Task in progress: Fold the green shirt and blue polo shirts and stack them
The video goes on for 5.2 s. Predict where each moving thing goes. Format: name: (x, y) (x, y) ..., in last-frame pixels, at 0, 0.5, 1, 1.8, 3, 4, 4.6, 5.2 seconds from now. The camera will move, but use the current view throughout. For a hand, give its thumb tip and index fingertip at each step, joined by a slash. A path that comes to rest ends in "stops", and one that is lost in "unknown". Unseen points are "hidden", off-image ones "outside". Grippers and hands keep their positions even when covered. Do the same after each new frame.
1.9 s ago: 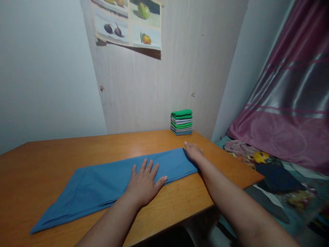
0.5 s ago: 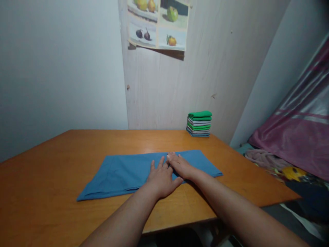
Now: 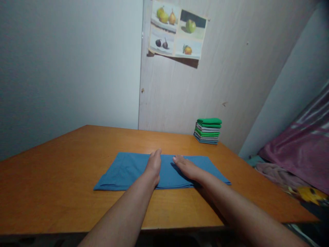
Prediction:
blue polo shirt: (164, 171) (164, 171) (164, 171) (164, 171) (164, 171) (164, 171) (164, 171) (179, 172)
left hand: (161, 150)/(164, 152) (153, 147)/(158, 150) (166, 152)/(166, 154) (133, 164)/(127, 160) (155, 179)/(151, 163) (143, 169)/(136, 158) (148, 164)/(143, 155) (126, 158)/(121, 157)
right hand: (173, 159)/(173, 157) (159, 168)/(163, 157) (160, 171)/(161, 158) unknown

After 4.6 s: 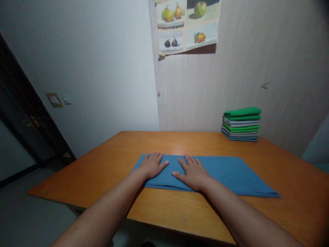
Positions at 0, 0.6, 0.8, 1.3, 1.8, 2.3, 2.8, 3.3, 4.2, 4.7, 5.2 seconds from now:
blue polo shirt: (198, 174) (196, 175) (196, 174) (194, 174) (189, 173) (189, 173) (189, 173) (189, 173) (195, 177) (208, 176) (212, 174)
left hand: (168, 163)/(165, 155) (150, 158)/(146, 157) (148, 154)/(146, 155) (147, 153)/(144, 154) (168, 173)/(163, 160) (167, 175)/(162, 159) (165, 174)/(161, 159) (146, 158)/(145, 157) (144, 167)/(140, 168) (157, 157)/(154, 157) (174, 165)/(170, 165)

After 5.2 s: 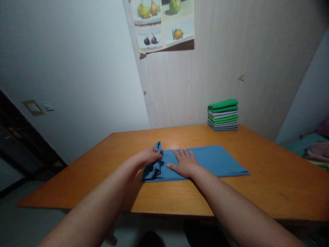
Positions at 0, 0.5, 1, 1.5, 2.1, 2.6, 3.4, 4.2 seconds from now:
left hand: (162, 159)/(158, 160) (163, 162)/(160, 162) (167, 156)/(164, 161) (167, 160)/(168, 153) (171, 160)/(171, 155) (162, 152)/(166, 151) (171, 159)/(172, 156) (179, 164)/(172, 151)

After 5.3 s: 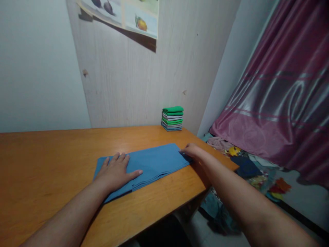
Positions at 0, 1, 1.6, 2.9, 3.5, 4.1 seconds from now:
blue polo shirt: (146, 168) (144, 168) (135, 171) (129, 173) stops
left hand: (141, 171)/(129, 156) (142, 172)/(130, 157) (143, 172)/(132, 157) (135, 166)/(131, 158) (111, 141)/(120, 143) (111, 143)/(115, 147)
right hand: (179, 152)/(185, 153) (167, 148)/(168, 146) (149, 162)/(149, 161) (133, 166)/(133, 155) (132, 166)/(134, 155) (163, 144)/(162, 149)

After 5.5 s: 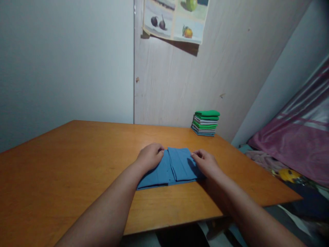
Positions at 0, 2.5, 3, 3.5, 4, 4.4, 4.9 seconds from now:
blue polo shirt: (170, 167) (154, 169) (156, 167) (172, 166) (172, 165) (175, 168) (175, 168)
right hand: (191, 154)/(192, 157) (146, 155)/(149, 159) (165, 183)/(163, 159) (191, 157)/(190, 149) (182, 176)/(179, 173) (179, 182)/(178, 178) (174, 161)/(174, 154)

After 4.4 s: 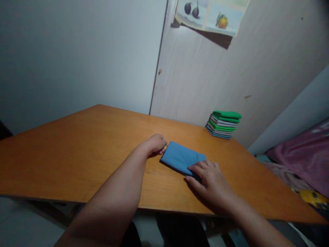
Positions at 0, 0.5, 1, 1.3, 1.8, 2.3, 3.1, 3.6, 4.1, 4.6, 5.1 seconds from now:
left hand: (167, 147)/(166, 147) (171, 151)/(170, 150) (167, 153)/(166, 151) (169, 152)/(174, 151) (169, 148)/(173, 149) (168, 147)/(171, 148) (178, 137)/(178, 140) (189, 162)/(187, 150) (185, 165)/(185, 149) (183, 166)/(185, 149) unknown
right hand: (190, 175)/(189, 171) (187, 155)/(187, 148) (184, 156)/(184, 149) (184, 155)/(184, 149) (177, 157)/(178, 146) (175, 160)/(173, 150) (189, 149)/(186, 143) (211, 155)/(208, 160) (210, 155)/(208, 157) (207, 142)/(210, 143) (204, 154)/(206, 156)

